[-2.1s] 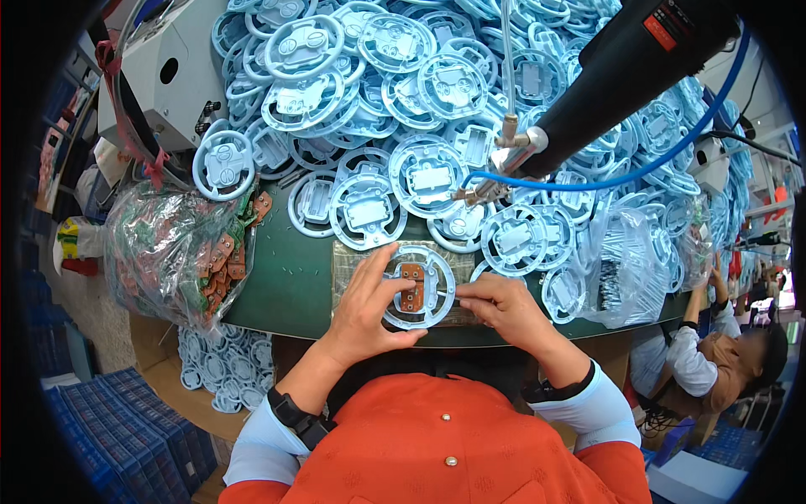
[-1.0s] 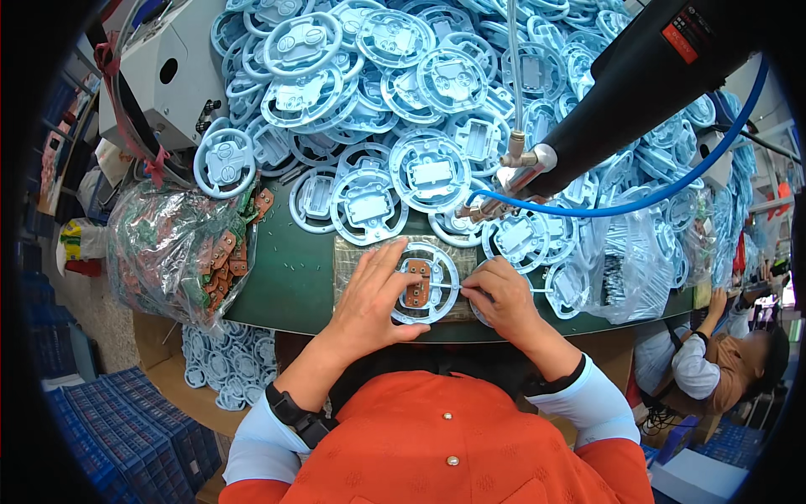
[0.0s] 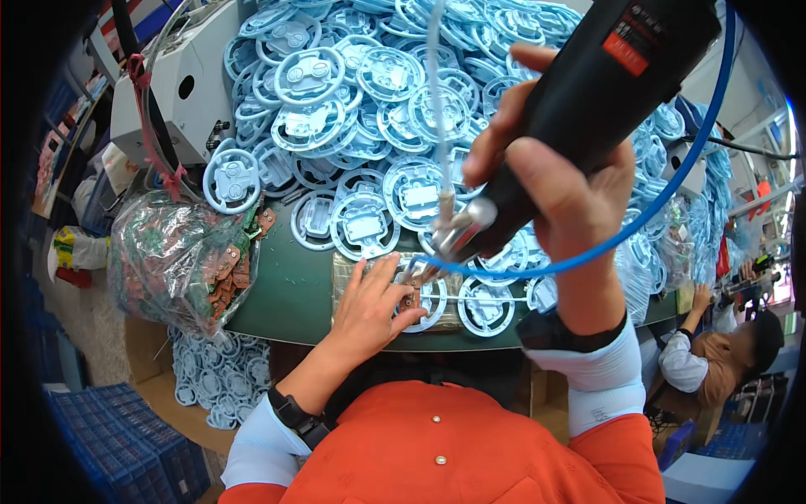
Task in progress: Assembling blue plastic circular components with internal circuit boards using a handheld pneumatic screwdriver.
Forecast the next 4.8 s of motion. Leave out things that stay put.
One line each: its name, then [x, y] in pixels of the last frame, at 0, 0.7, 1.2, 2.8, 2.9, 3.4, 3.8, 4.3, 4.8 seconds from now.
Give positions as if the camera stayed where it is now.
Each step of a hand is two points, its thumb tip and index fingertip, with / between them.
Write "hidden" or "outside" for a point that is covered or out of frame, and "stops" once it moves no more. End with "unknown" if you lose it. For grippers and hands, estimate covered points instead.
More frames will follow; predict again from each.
black pneumatic screwdriver: [573, 120] [589, 162] [582, 163] [602, 142] [600, 155] [577, 176] [589, 191] [598, 177] [581, 173]
left hand: [420, 319]/[409, 292] [407, 298]/[401, 287] [407, 297]/[408, 286] [411, 331]/[408, 299] [412, 323]/[407, 292] [411, 323]/[408, 295] [413, 322]/[409, 293] [418, 322]/[412, 267] [418, 322]/[415, 272]
right hand: [513, 149]/[520, 49] [516, 188]/[533, 99] [499, 193]/[518, 128] [531, 137]/[542, 64] [528, 185]/[545, 94] [483, 212]/[514, 129] [491, 225]/[519, 145] [523, 209]/[544, 121] [492, 204]/[516, 134]

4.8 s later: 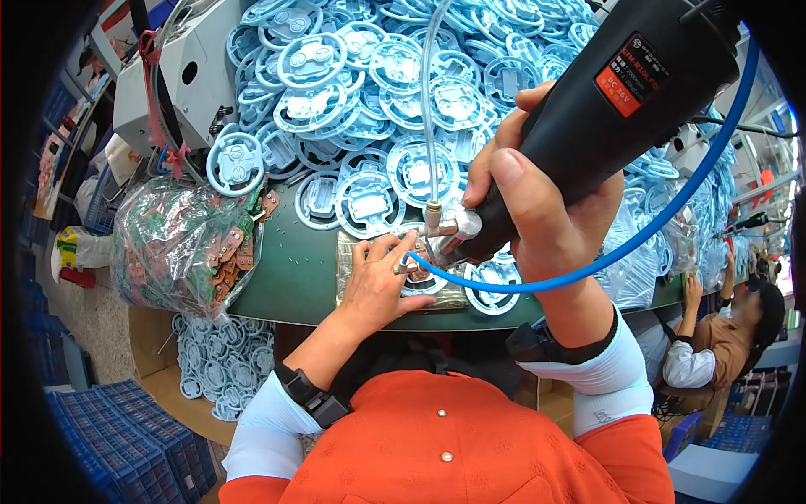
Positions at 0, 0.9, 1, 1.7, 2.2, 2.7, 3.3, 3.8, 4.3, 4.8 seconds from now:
black pneumatic screwdriver: [586, 132] [595, 106] [590, 94] [565, 60] [565, 60] [565, 60] [565, 60] [565, 60] [565, 60] [574, 70]
blue wheel base with circuit board: [416, 260] [416, 270] [416, 270] [414, 270] [397, 272] [409, 271] [418, 272] stops
blue wheel front cover: [311, 106] [311, 106] [311, 106] [320, 79] [382, 245] [425, 269] [413, 267] stops
thin pale plastic strap: [482, 273] [482, 273] [482, 273] [482, 274] [507, 272] hidden hidden hidden hidden [467, 260]
left hand: [423, 302]/[420, 250] [359, 243]/[344, 227] [338, 218]/[321, 206] [309, 105]/[306, 90] [361, 206]/[364, 196] [378, 276]/[371, 261] [384, 281]/[390, 262] [384, 281]/[392, 262] [393, 277]/[394, 262] [385, 282]/[393, 267]
right hand: [498, 159]/[519, 94] [540, 132]/[568, 81] [565, 140]/[603, 95] [435, 257]/[435, 238] [404, 315]/[412, 215] [427, 319]/[422, 237] [414, 312]/[414, 234] [414, 312]/[411, 233] [412, 318]/[408, 242] [549, 126]/[551, 80]

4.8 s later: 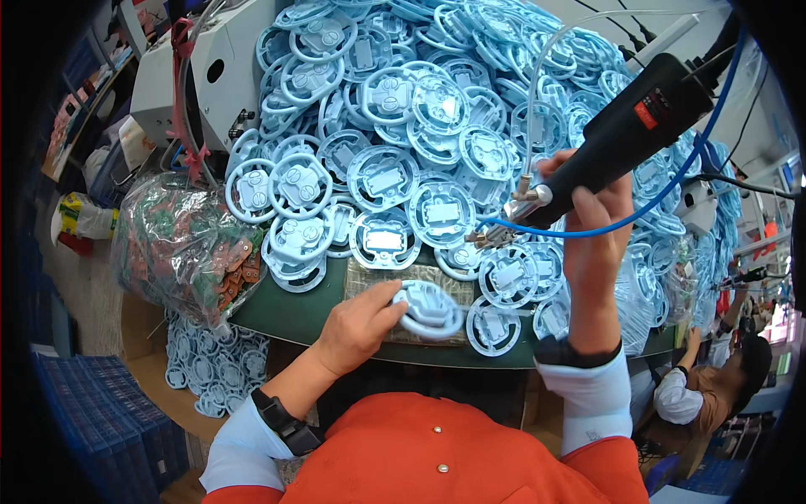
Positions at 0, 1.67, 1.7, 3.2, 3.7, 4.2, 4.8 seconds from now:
black pneumatic screwdriver: [611, 145] [606, 183] [601, 184] [617, 199] [469, 143] [603, 192] [561, 279]
blue wheel base with circuit board: [427, 311] [418, 306] [419, 307] [414, 304] [410, 301] [425, 303] [418, 297]
blue wheel front cover: [427, 309] [418, 308] [418, 309] [414, 306] [410, 303] [426, 305] [418, 299]
left hand: [392, 313]/[402, 302] [414, 342]/[414, 285] [414, 342]/[414, 283] [413, 333]/[400, 260] [410, 330]/[399, 276] [427, 331]/[414, 271] [422, 334]/[415, 275]
right hand: [577, 194]/[585, 145] [533, 191]/[555, 137] [532, 193]/[553, 140] [532, 204]/[554, 113] [395, 183]/[421, 123] [586, 161]/[590, 91] [508, 282]/[534, 188]

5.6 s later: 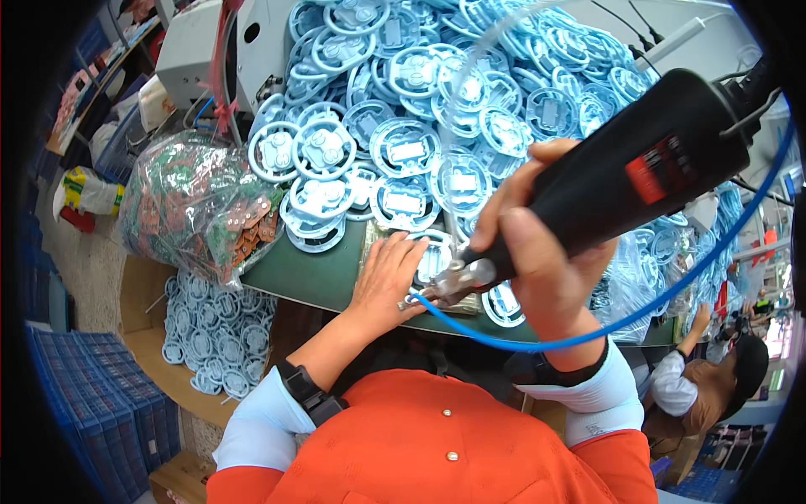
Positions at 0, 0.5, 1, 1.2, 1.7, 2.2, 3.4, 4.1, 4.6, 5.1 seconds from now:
black pneumatic screwdriver: [604, 186] [648, 164] [636, 160] [630, 158] [635, 170] [633, 124] [624, 101] stops
blue wheel base with circuit board: [424, 262] [416, 260] [414, 261] [415, 262] [416, 259] [422, 265] [233, 343] hidden hidden hidden
blue wheel front cover: [424, 265] [415, 263] [414, 263] [415, 264] [416, 261] [422, 268] [233, 343] hidden hidden hidden
thin pale plastic strap: hidden [478, 271] [475, 266] [478, 267] [485, 269] [492, 272] [294, 367] hidden hidden hidden
small brown circuit board: hidden hidden hidden hidden hidden hidden hidden hidden [365, 287] [383, 285]
left hand: [430, 301]/[428, 244] [442, 297]/[458, 265] [441, 289]/[458, 269] [439, 291]/[456, 268] [441, 291]/[459, 272] [429, 296]/[437, 251] [230, 362]/[222, 328] [263, 220]/[258, 211] [353, 293]/[359, 279] [373, 284]/[381, 271]
right hand: [511, 218]/[535, 144] [611, 154]/[617, 113] [600, 152]/[608, 111] [590, 154]/[597, 111] [583, 171]/[590, 140] [576, 123]/[605, 110] [365, 282]/[383, 276] [357, 215]/[352, 206] [469, 265]/[470, 244] [515, 320]/[527, 305]

